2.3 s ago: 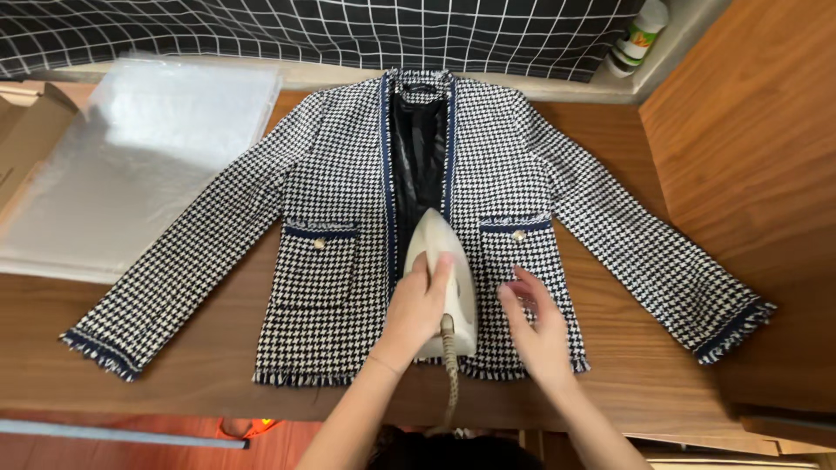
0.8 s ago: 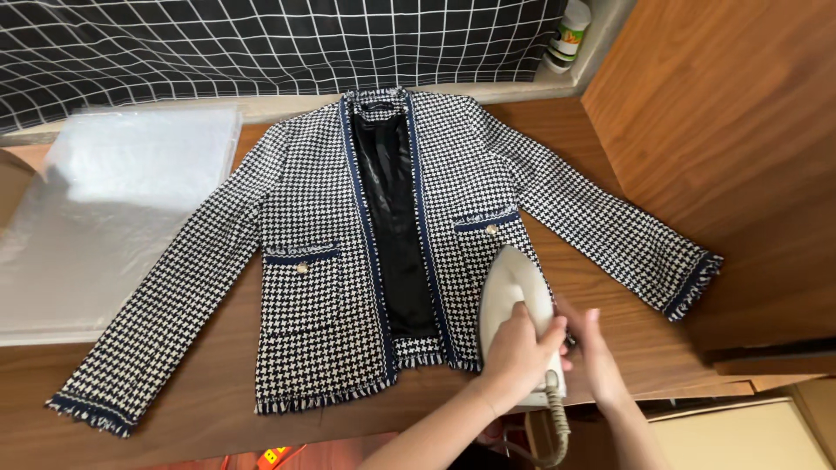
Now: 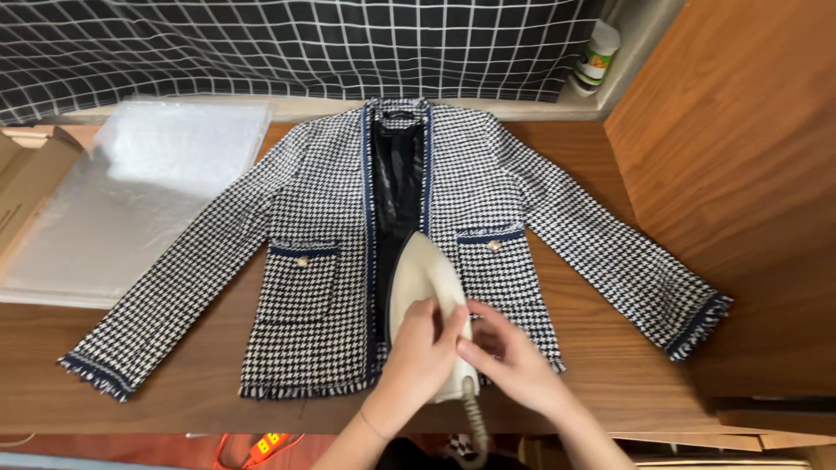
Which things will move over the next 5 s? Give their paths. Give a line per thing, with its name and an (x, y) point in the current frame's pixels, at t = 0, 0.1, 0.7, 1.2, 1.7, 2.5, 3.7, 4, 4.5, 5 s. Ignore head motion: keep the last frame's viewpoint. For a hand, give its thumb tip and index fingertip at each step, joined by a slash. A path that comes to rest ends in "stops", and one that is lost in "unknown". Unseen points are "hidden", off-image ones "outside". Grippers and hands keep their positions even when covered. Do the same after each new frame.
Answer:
white corded clothes iron: (428, 317) (462, 308) (573, 251) (513, 147) (564, 217) (650, 359) (571, 235) (526, 166) (527, 162) (597, 286)
left hand: (463, 305)/(458, 321) (481, 290)/(473, 322) (501, 175)/(486, 158) (471, 164)/(461, 144) (468, 168)/(455, 146) (484, 179)/(470, 156) (600, 217)/(602, 237) (549, 141)/(552, 158) (551, 138)/(546, 146) (637, 308)/(631, 286)
right hand: (460, 348)/(458, 303) (477, 338)/(470, 294) (571, 247)/(579, 223) (511, 126)/(526, 123) (568, 200)/(589, 200) (666, 349)/(667, 365) (643, 347)/(660, 324) (644, 341)/(652, 322) (644, 340)/(649, 319) (613, 273)/(608, 279)

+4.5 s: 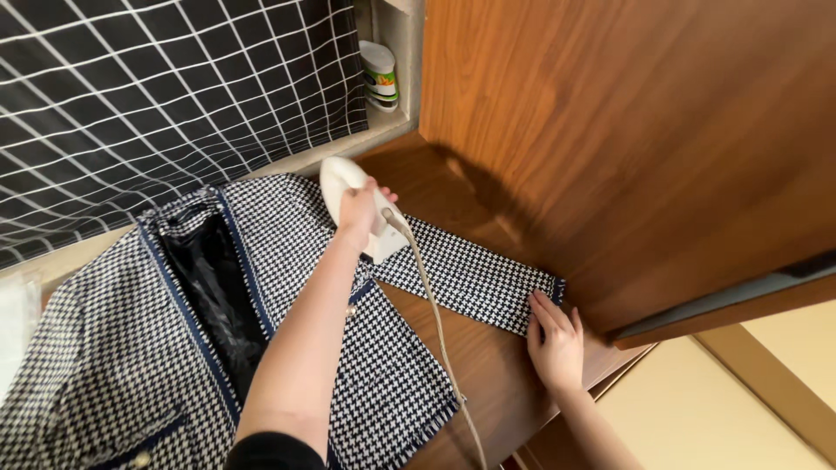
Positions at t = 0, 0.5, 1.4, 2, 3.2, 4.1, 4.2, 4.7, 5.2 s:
white corded clothes iron: (361, 209) (474, 316) outside outside (79, 355) (65, 343) (72, 345) outside outside
left hand: (369, 179)/(370, 185) (511, 331)/(499, 301) outside outside outside (55, 313)/(38, 301) (62, 308)/(49, 298) outside outside
right hand: (535, 318)/(530, 298) (480, 292)/(480, 294) outside outside (49, 321)/(65, 328) (150, 338)/(141, 317) (149, 338)/(138, 318) (156, 332)/(145, 316) (156, 330)/(142, 316)

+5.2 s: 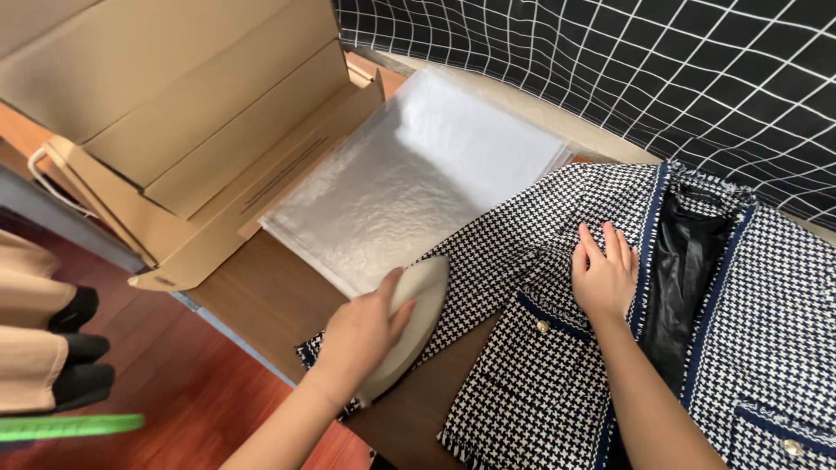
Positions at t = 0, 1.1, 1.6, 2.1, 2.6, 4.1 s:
white corded clothes iron: (400, 326) (252, 263) (249, 257) (251, 272) stops
houndstooth jacket with navy trim: (666, 326) (666, 326) (666, 326) (666, 326) (700, 382) outside
left hand: (411, 307)/(400, 273) (242, 278)/(234, 284) (236, 284)/(239, 288) (279, 348)/(267, 348) (388, 305)/(369, 286) (609, 345)/(595, 312)
right hand: (582, 247)/(581, 227) (534, 322)/(545, 300) (532, 356)/(544, 331) (538, 365)/(549, 339) (617, 405)/(623, 377) outside

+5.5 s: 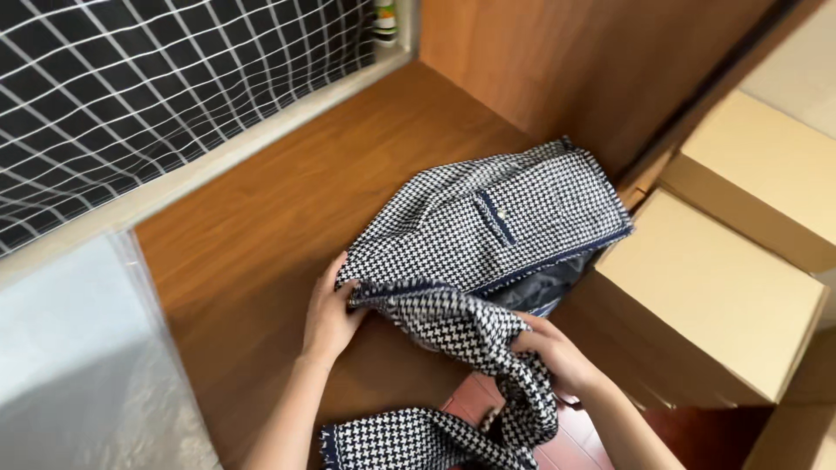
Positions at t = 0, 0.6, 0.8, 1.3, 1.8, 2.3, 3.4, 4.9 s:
houndstooth jacket with navy trim: (477, 268) (488, 366) (505, 421) outside (443, 344) (338, 206) (362, 236) (362, 236)
left hand: (371, 302)/(360, 282) (415, 422)/(399, 442) outside outside (306, 377)/(254, 397) (171, 129)/(126, 137) (222, 320)/(194, 318) (338, 316)/(305, 317)
right hand: (513, 346)/(498, 318) (582, 367)/(570, 344) (602, 355)/(586, 339) (590, 321)/(574, 306) (555, 176)/(546, 159) (398, 31)/(388, 17) (484, 184)/(482, 170) (422, 204)/(415, 182)

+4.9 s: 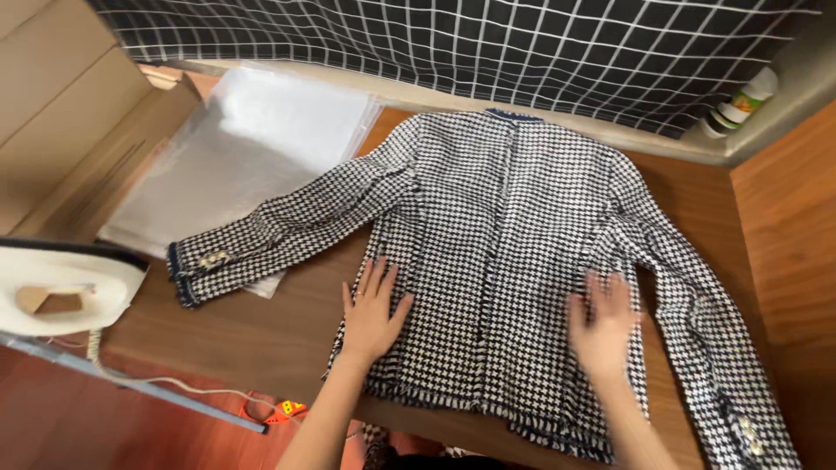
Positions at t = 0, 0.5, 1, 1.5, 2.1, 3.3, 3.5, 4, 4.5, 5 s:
white corded clothes iron: (65, 287) (65, 287) (74, 287) (319, 216) (525, 198) (613, 187) (580, 178) (532, 169) (523, 248) (600, 286)
left hand: (413, 294)/(397, 268) (63, 318)/outside (40, 261)/outside (320, 178)/(304, 151) (487, 199)/(488, 179) (651, 176)/(631, 183) (616, 170)/(593, 165) (501, 177)/(501, 173) (488, 231)/(489, 208) (486, 233)/(487, 211)
right hand: (572, 295)/(588, 273) (464, 282)/(467, 265) (400, 285)/(398, 277) (294, 293)/(314, 238) (525, 180)/(526, 177) (648, 224)/(634, 225) (646, 227)/(639, 223) (575, 150)/(592, 140) (525, 238)/(514, 242) (616, 273)/(605, 281)

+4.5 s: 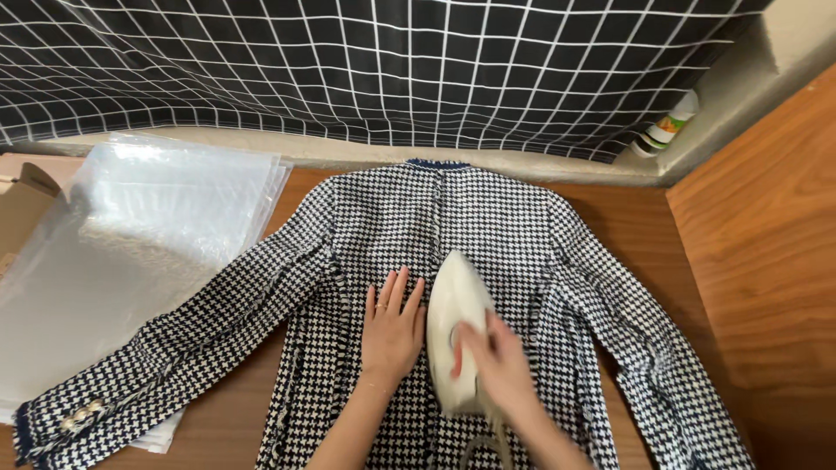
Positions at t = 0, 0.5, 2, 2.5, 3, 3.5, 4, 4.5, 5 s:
white corded clothes iron: (462, 334) (552, 366) (442, 357) outside outside outside outside (380, 244) (350, 228)
left hand: (424, 308)/(422, 279) (422, 311)/(421, 282) (398, 393)/(404, 363) (397, 400)/(401, 365) (410, 402)/(414, 375) outside (473, 466)/(466, 467) (397, 204)/(394, 236) (371, 191)/(372, 218)
right hand: (461, 328)/(451, 329) (567, 355)/(558, 361) (426, 349)/(453, 324) outside outside outside outside/(589, 450) (452, 272)/(456, 240) (421, 257)/(426, 226)

